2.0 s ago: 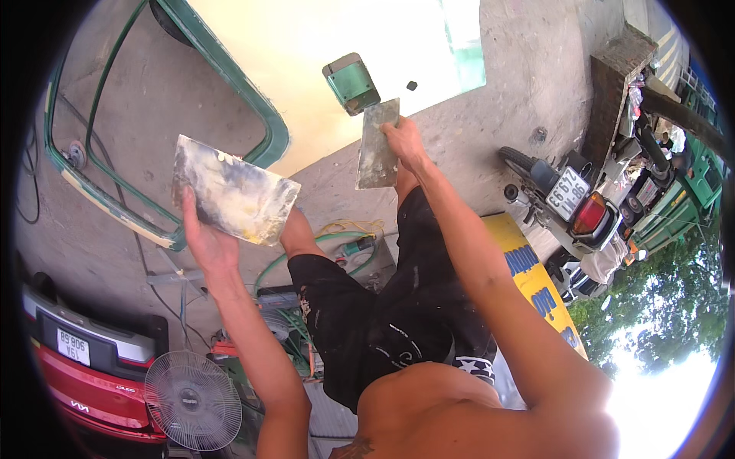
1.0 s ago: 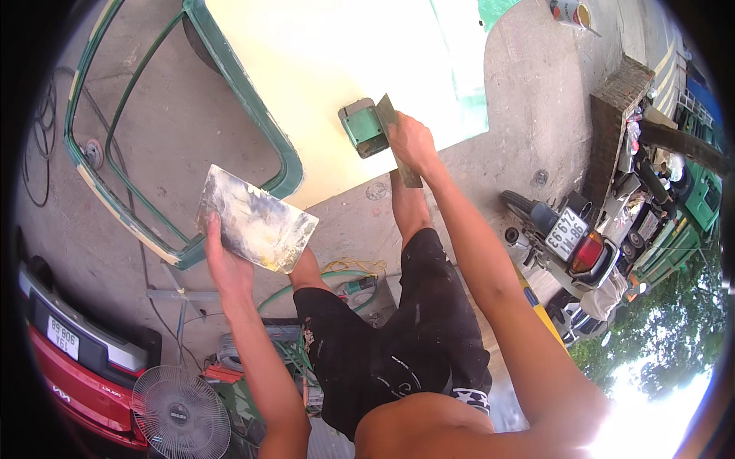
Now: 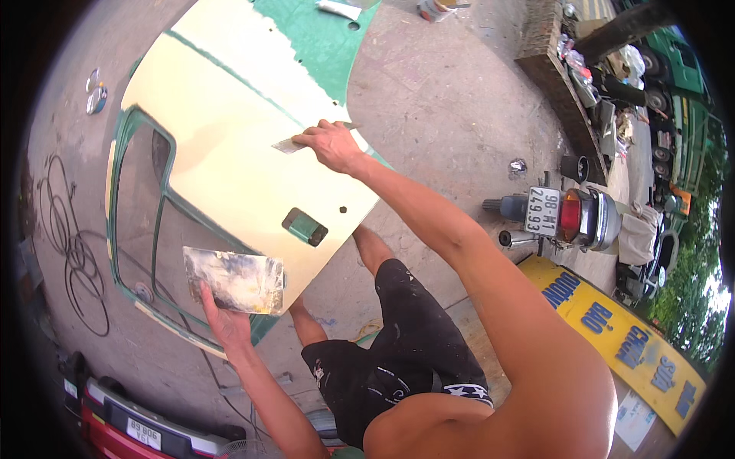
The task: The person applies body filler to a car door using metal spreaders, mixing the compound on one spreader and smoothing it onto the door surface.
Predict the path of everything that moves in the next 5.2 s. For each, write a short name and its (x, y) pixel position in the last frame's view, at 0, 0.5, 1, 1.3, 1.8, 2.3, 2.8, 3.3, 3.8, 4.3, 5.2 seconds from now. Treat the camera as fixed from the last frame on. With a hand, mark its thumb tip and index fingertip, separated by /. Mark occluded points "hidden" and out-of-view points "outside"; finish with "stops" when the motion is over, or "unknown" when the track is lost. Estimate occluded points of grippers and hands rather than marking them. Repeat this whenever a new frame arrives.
filler-smeared metal spreader: (234, 281) (387, 288) (522, 383) (575, 330) (663, 228) (686, 161) (656, 41) hidden hidden hidden hidden
dark metal spreader: (310, 137) (524, 338) (562, 351) (593, 300) (616, 249) (693, 181) (654, 80) (646, 30) outside hidden hidden
left hand: (198, 295)/(206, 276) (367, 301)/(346, 219) (541, 384)/(543, 356) (601, 316)/(592, 293) (660, 246)/(657, 212) (695, 157)/(680, 143) (659, 37)/(649, 21) unknown
right hand: (305, 154)/(296, 147) (537, 361)/(512, 310) (572, 364)/(566, 324) (577, 300)/(568, 275) (635, 245)/(623, 223) (702, 189)/(698, 178) (661, 84)/(650, 71) (655, 32)/(640, 19) unknown

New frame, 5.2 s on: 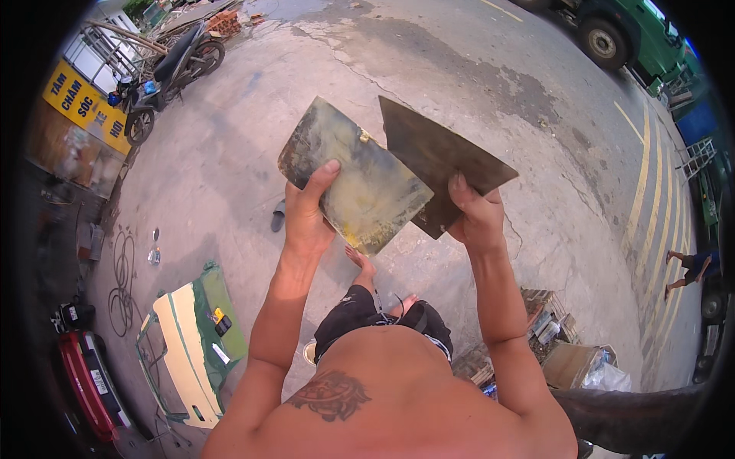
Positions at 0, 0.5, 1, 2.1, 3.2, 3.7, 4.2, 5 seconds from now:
filler-smeared metal spreader: (353, 176) (303, 66) (287, 49) (246, 31) (224, 62) (262, 46) (227, 40) (303, 39)
dark metal spreader: (442, 161) (364, 62) outside (283, 26) (261, 57) outside (275, 17) (292, 24)
left hand: (333, 162)/(335, 140) (284, 62)/(296, 53) (277, 44)/(277, 40) (238, 28)/(240, 30) (225, 61)/(224, 66) (256, 45)/(258, 50) (229, 40)/(228, 44) (283, 37)/(290, 37)
right hand: (453, 170)/(434, 147) (375, 41)/(369, 40) outside (283, 16)/(277, 22) (259, 46)/(260, 52) outside (274, 22)/(272, 23) (290, 24)/(284, 35)

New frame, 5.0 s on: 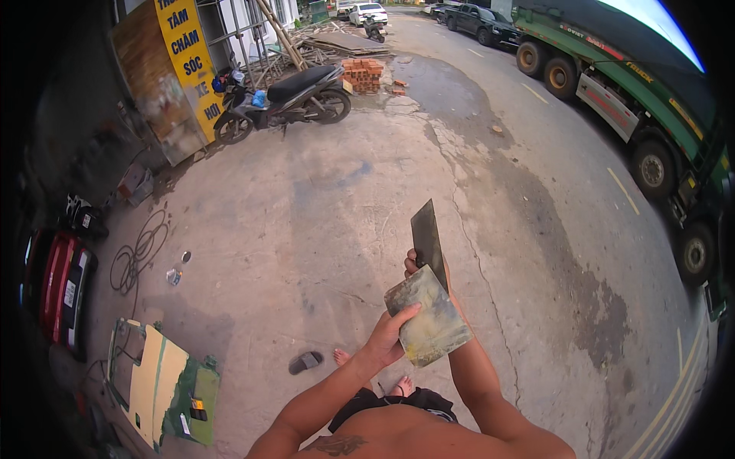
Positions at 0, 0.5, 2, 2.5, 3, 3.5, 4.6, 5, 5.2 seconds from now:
filler-smeared metal spreader: (427, 316) (355, 280) (370, 327) (370, 293) (364, 283) (343, 288) (385, 320) (384, 322) (286, 281)
dark metal spreader: (428, 244) (387, 310) (404, 277) (401, 294) (460, 230) (415, 274) (371, 243) (372, 242) (349, 323)
left hand: (401, 292)/(412, 284) (339, 273)/(351, 265) (377, 310)/(370, 313) (379, 310)/(378, 302) (351, 287)/(353, 266) (345, 298)/(337, 273) (366, 309)/(373, 294) (359, 299)/(367, 291) (283, 288)/(295, 277)
right hand: (427, 244)/(408, 258) (380, 269)/(369, 261) (401, 262)/(406, 253) (406, 272)/(412, 265) (478, 228)/(478, 204) (425, 267)/(409, 254) (382, 235)/(363, 255) (375, 243)/(344, 245) (347, 304)/(329, 278)

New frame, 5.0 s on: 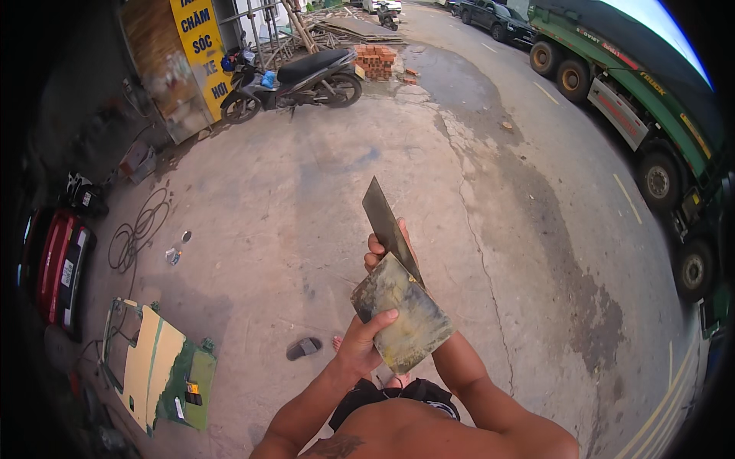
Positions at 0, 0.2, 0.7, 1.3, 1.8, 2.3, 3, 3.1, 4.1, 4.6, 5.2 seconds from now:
filler-smeared metal spreader: (401, 313) (299, 267) (307, 265) (376, 324) (307, 265) (370, 267) (354, 228) (353, 229) (336, 235) (336, 228) (346, 231)
dark metal spreader: (390, 229) (364, 313) (373, 285) (428, 239) (395, 301) (420, 221) (387, 307) (384, 308) (365, 316) (367, 312) (376, 314)
left hand: (376, 289)/(384, 281) (296, 274)/(309, 263) (301, 266)/(310, 256) (378, 321)/(366, 315) (298, 267)/(298, 250) (368, 279)/(358, 262) (338, 272)/(368, 248) (347, 286)/(369, 256) (334, 293)/(336, 256) (331, 288)/(337, 261) (328, 274)/(350, 252)
right hand: (395, 230)/(359, 231) (364, 294)/(343, 265) (368, 270)/(377, 246) (438, 227)/(450, 203) (392, 291)/(376, 275) (417, 253)/(419, 244) (395, 276)/(380, 276) (392, 279)/(377, 277) (365, 293)/(352, 282) (369, 287)/(354, 277) (378, 290)/(363, 281)

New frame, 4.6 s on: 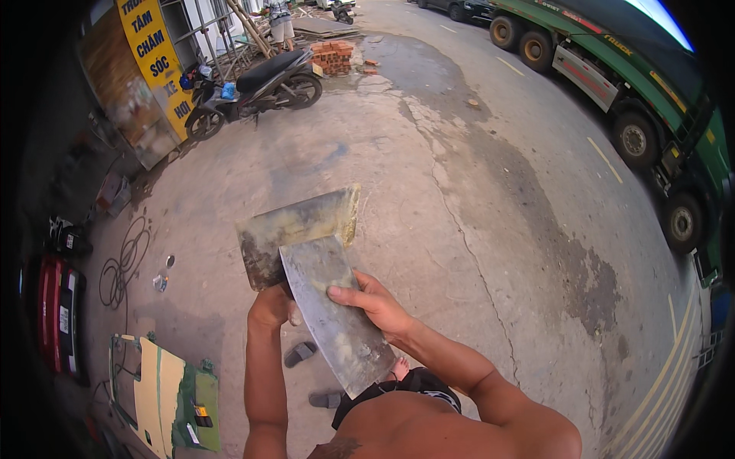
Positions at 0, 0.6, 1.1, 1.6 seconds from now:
left hand: (302, 294)/(305, 265) (294, 280)/(314, 255) (301, 280)/(310, 251) (297, 274)/(306, 246)

